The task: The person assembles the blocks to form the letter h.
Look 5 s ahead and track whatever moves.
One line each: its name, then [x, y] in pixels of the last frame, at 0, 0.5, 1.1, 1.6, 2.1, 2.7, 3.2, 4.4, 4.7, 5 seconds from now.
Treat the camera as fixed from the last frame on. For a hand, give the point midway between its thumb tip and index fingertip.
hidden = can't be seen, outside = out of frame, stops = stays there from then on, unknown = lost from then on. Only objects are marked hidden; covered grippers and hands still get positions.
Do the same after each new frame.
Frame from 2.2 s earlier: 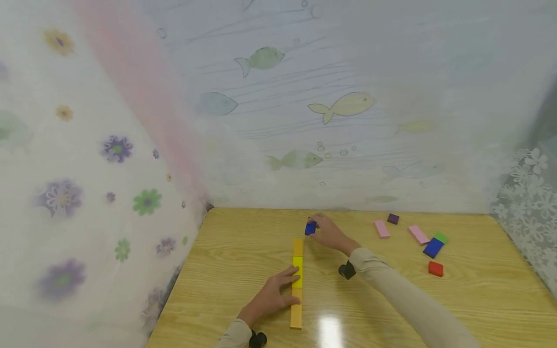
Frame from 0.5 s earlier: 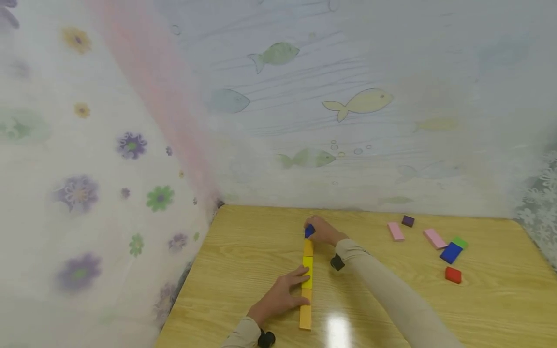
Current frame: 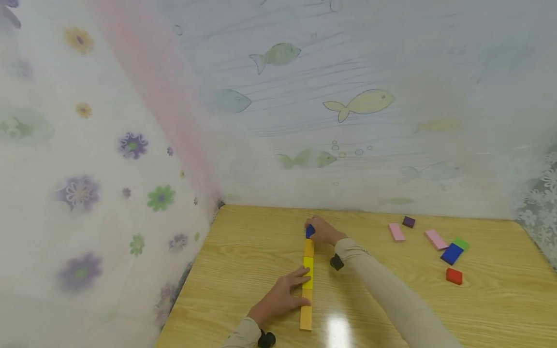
right hand: [306, 233] [307, 234] [311, 226] [323, 222] [337, 221] [356, 221] [366, 224] [390, 231] stops

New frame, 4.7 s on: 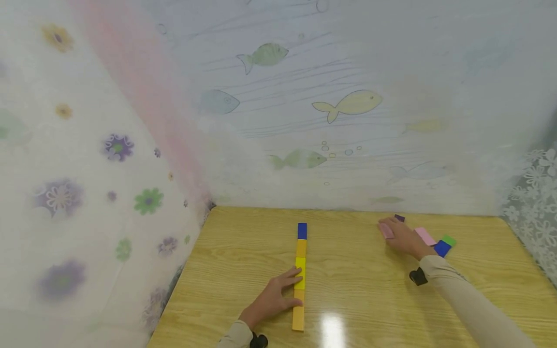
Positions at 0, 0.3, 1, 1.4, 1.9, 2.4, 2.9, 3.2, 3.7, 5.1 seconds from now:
pink rectangular block: [386, 230] [387, 231] [386, 232] [388, 232] [389, 234] [388, 236] [389, 243] [385, 247] [379, 257] [359, 298]
right hand: [380, 229] [379, 230] [378, 231] [379, 232] [380, 234] [380, 235] [382, 241] [379, 245] [372, 254] [351, 293]

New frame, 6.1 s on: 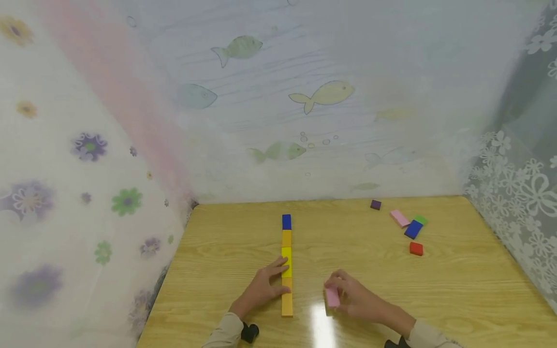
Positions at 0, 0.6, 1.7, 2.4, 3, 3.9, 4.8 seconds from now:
right hand: [328, 296] [325, 304] [322, 306] [322, 306] [324, 305] [329, 298] [352, 265]

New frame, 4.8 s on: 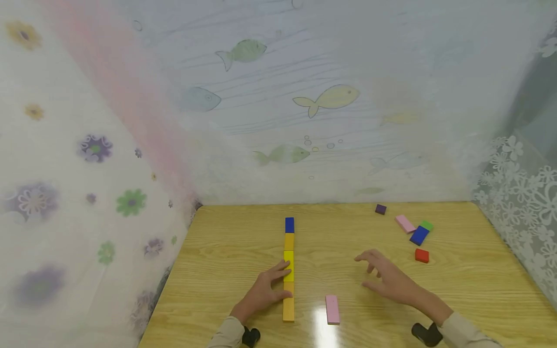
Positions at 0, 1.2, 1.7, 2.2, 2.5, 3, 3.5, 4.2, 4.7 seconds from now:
pink rectangular block: [406, 224] [406, 224] [406, 224] [406, 224] [402, 225] [401, 226] [402, 226] [397, 229] [385, 234]
right hand: [355, 271] [379, 238] [391, 228] [396, 223] [396, 224] [395, 225] [394, 227] [389, 230] [377, 233]

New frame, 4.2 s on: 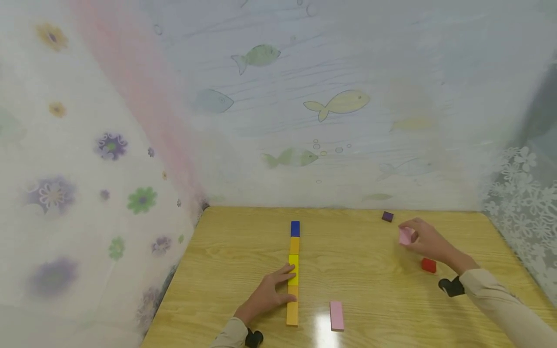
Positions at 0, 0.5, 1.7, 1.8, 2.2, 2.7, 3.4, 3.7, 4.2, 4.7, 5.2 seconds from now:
pink rectangular block: [406, 236] [394, 240] [366, 254] [364, 254] [360, 258] [353, 265] [342, 276] [340, 281] [337, 287] stops
right hand: [397, 237] [385, 240] [358, 254] [357, 254] [353, 258] [345, 266] [336, 277] [334, 281] [330, 288] stops

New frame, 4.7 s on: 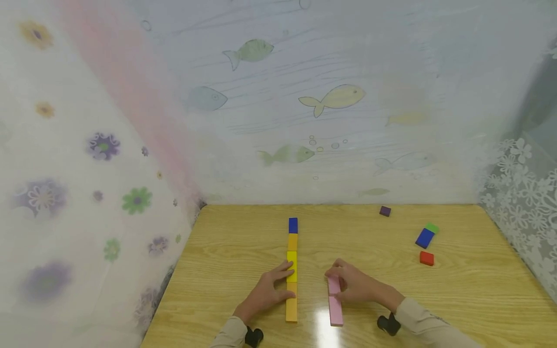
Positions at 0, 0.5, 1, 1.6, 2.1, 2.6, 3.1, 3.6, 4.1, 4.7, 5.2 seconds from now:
right hand: [327, 286] [327, 287] [329, 286] [328, 285] [336, 273] [351, 259] [364, 251] [377, 245] [392, 240] [409, 239] [418, 240]

